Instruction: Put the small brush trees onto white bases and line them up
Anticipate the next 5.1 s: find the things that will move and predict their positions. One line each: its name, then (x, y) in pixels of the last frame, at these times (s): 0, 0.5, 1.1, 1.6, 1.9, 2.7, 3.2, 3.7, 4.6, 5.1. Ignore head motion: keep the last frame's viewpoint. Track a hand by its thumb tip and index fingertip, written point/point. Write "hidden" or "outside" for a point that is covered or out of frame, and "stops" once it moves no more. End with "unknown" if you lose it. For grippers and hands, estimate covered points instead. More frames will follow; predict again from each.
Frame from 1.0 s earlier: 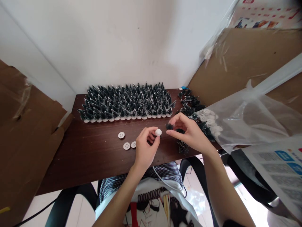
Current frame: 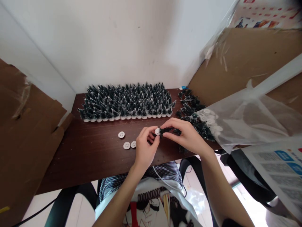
small green brush tree: (170, 131) (170, 131) (171, 130) (171, 129) (171, 130) (168, 130) (170, 129) (172, 130) (167, 132) (163, 133)

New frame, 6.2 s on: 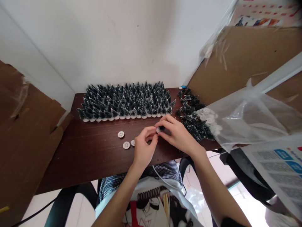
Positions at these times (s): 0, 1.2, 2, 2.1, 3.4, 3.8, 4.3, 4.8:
round white base: (158, 130) (170, 119) hidden hidden hidden (150, 132) (151, 131) (154, 132)
small green brush tree: (163, 129) (178, 108) (171, 122) (170, 123) (154, 129) (154, 128) (155, 127) (162, 122)
left hand: (158, 135)/(157, 129) (156, 134)/(159, 130) (156, 134)/(161, 132) (156, 135)/(161, 132) (154, 134)/(149, 130) (152, 132)/(149, 131) (152, 132)/(149, 131) (155, 134)/(152, 132)
right hand: (161, 131)/(155, 129) (179, 111)/(175, 107) (170, 125)/(168, 121) (170, 126)/(167, 122) (148, 133)/(155, 127) (148, 133)/(156, 127) (150, 129)/(157, 126) (156, 126)/(158, 119)

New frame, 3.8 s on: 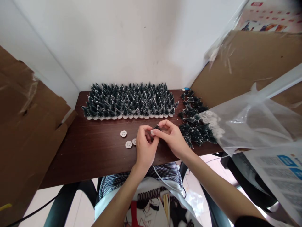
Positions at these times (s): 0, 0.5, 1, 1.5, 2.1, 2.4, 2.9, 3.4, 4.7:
round white base: (153, 132) (153, 132) (157, 132) (159, 133) stops
small green brush tree: (158, 128) (159, 127) (165, 123) (168, 130) (169, 130) (169, 131) (166, 132) stops
left hand: (155, 132)/(152, 131) (155, 132)/(152, 131) (157, 134)/(155, 132) (158, 135)/(157, 134) (159, 136)/(158, 135) (159, 136)/(158, 135) (158, 137)/(157, 135) stops
right hand: (152, 133)/(159, 127) (154, 129)/(160, 127) (160, 126)/(162, 120) (163, 132)/(160, 129) (164, 132)/(162, 128) (164, 134)/(160, 132) (163, 136)/(157, 134) stops

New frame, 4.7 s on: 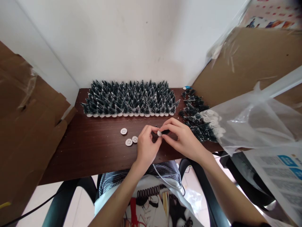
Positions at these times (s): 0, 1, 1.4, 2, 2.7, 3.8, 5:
round white base: (159, 134) (160, 126) (181, 112) (177, 114) stops
small green brush tree: (166, 132) (167, 121) (189, 108) (180, 109) (179, 109) (179, 107) (178, 105)
left hand: (157, 137)/(159, 133) (158, 134)/(153, 127) (157, 134)/(153, 125) (156, 135)/(154, 125) (156, 135)/(154, 125) (157, 135)/(155, 126) (157, 134)/(156, 127)
right hand: (165, 134)/(159, 134) (162, 127)/(161, 121) (180, 113)/(183, 107) (179, 114)/(177, 109) (177, 115)/(177, 106) (179, 111)/(177, 109) (181, 101)/(179, 101)

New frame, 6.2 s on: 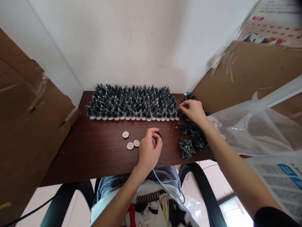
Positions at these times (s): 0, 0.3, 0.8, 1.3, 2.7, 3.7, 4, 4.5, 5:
small green brush tree: (159, 135) (159, 135) (159, 135) (159, 135) (153, 135) (154, 128) (152, 122) (114, 123) (112, 130)
round white base: (126, 134) (126, 134) (126, 134) (126, 134) (125, 134) (125, 133) (124, 131) (109, 130) (104, 132)
left hand: (158, 138)/(158, 132) (158, 139)/(158, 132) (158, 139)/(158, 132) (158, 139)/(159, 132) (121, 132)/(124, 128) (127, 133)/(128, 130) (125, 133)/(124, 126) (107, 127)/(109, 129) (103, 129)/(104, 131)
right hand: (182, 107)/(179, 108) (182, 107)/(179, 108) (182, 107)/(179, 109) (182, 107)/(179, 109) (155, 137)/(153, 135) (160, 130)/(156, 130) (157, 124)/(154, 126) (119, 122)/(121, 118) (118, 129)/(118, 129)

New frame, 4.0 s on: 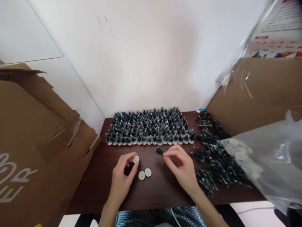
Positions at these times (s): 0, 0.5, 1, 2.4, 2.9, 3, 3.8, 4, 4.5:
small green brush tree: (161, 152) (126, 156) (125, 161) (124, 162) (124, 163) (124, 163) (131, 159) (130, 161) (128, 165)
round white base: (136, 160) (123, 159) (118, 161) (117, 160) (117, 160) (117, 160) (128, 158) (130, 158) (121, 158)
left hand: (137, 162)/(136, 154) (121, 158)/(123, 158) (117, 160)/(119, 160) (114, 161)/(114, 161) (116, 160)/(115, 162) (116, 160)/(115, 162) (133, 164)/(126, 154) (137, 165)/(131, 153) (133, 164)/(133, 156)
right hand: (166, 155)/(164, 157) (130, 155)/(132, 150) (129, 161)/(130, 160) (130, 163)/(128, 166) (129, 165)/(128, 168) (129, 165)/(128, 169) (130, 158)/(130, 157) (130, 159)/(131, 160) (130, 161)/(127, 163)

